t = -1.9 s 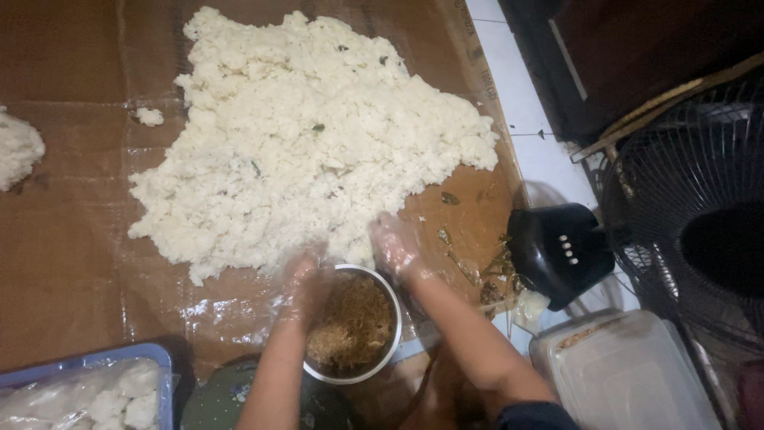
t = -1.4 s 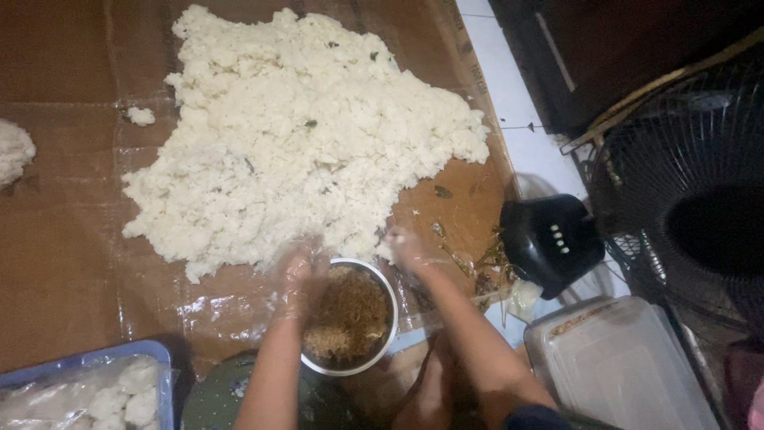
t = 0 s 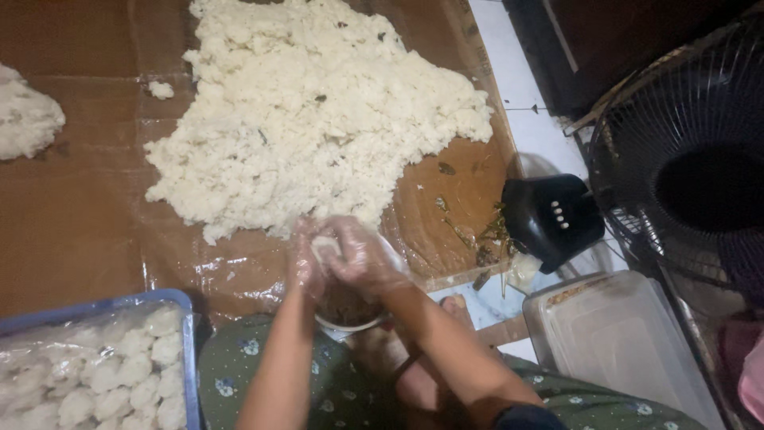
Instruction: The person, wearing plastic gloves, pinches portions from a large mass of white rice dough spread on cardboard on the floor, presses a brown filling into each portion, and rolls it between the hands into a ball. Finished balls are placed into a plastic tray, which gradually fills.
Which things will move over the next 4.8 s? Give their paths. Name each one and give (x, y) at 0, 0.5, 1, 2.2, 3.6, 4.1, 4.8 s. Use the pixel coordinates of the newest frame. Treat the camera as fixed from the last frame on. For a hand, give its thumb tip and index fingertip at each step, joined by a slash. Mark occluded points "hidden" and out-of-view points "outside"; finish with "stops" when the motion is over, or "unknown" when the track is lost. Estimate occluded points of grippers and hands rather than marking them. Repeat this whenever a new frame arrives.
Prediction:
white rice dough ball: (326, 248) (337, 245) (338, 241) (341, 250) hidden (129, 323) hidden
left hand: (308, 225)/(317, 221) (330, 235)/(331, 225) (329, 235)/(331, 222) (336, 236)/(338, 231) (193, 279)/(189, 262) (137, 307)/(133, 305) (137, 314)/(97, 327)
right hand: (334, 250)/(339, 225) (358, 253)/(357, 243) (361, 234)/(354, 237) (352, 254)/(342, 241) (380, 219)/(381, 216) (421, 211)/(403, 183) (386, 218)/(376, 198)

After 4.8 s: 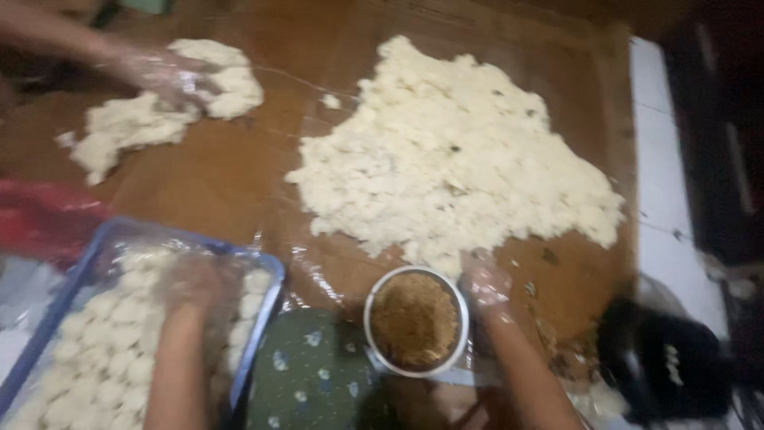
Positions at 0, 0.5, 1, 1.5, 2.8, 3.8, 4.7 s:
left hand: (233, 264)/(203, 260) (348, 221)/(312, 188) (391, 249)/(390, 237) (402, 252)/(418, 256) (401, 256)/(410, 254) (409, 276)/(416, 257) (394, 253)/(414, 267)
right hand: (465, 278)/(464, 255) (488, 270)/(487, 268) (470, 276)/(469, 268) (406, 294)/(408, 264) (418, 261)/(420, 260) (423, 282)/(415, 276) (393, 290)/(404, 257)

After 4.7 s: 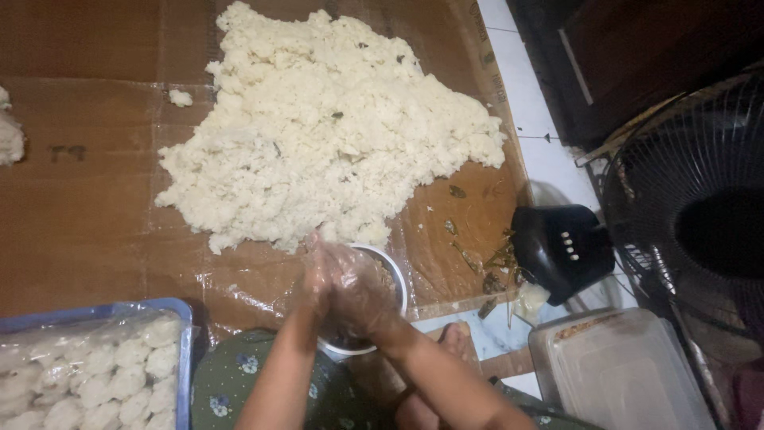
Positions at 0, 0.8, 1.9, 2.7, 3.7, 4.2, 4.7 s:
white rice dough ball: (331, 263) (328, 255) (325, 249) (83, 348) hidden hidden hidden
white rice dough ball: hidden hidden hidden hidden hidden (387, 232) (324, 259)
left hand: (315, 239)/(339, 246) (317, 240)/(320, 233) (323, 239)/(327, 237) (103, 351)/(93, 344) (328, 242)/(328, 232) (322, 232)/(326, 225) (303, 235)/(326, 241)
right hand: (323, 279)/(322, 242) (329, 252)/(324, 243) (329, 268)/(329, 259) (387, 247)/(384, 229) (389, 218)/(392, 211) (391, 231)/(380, 229) (330, 263)/(330, 234)

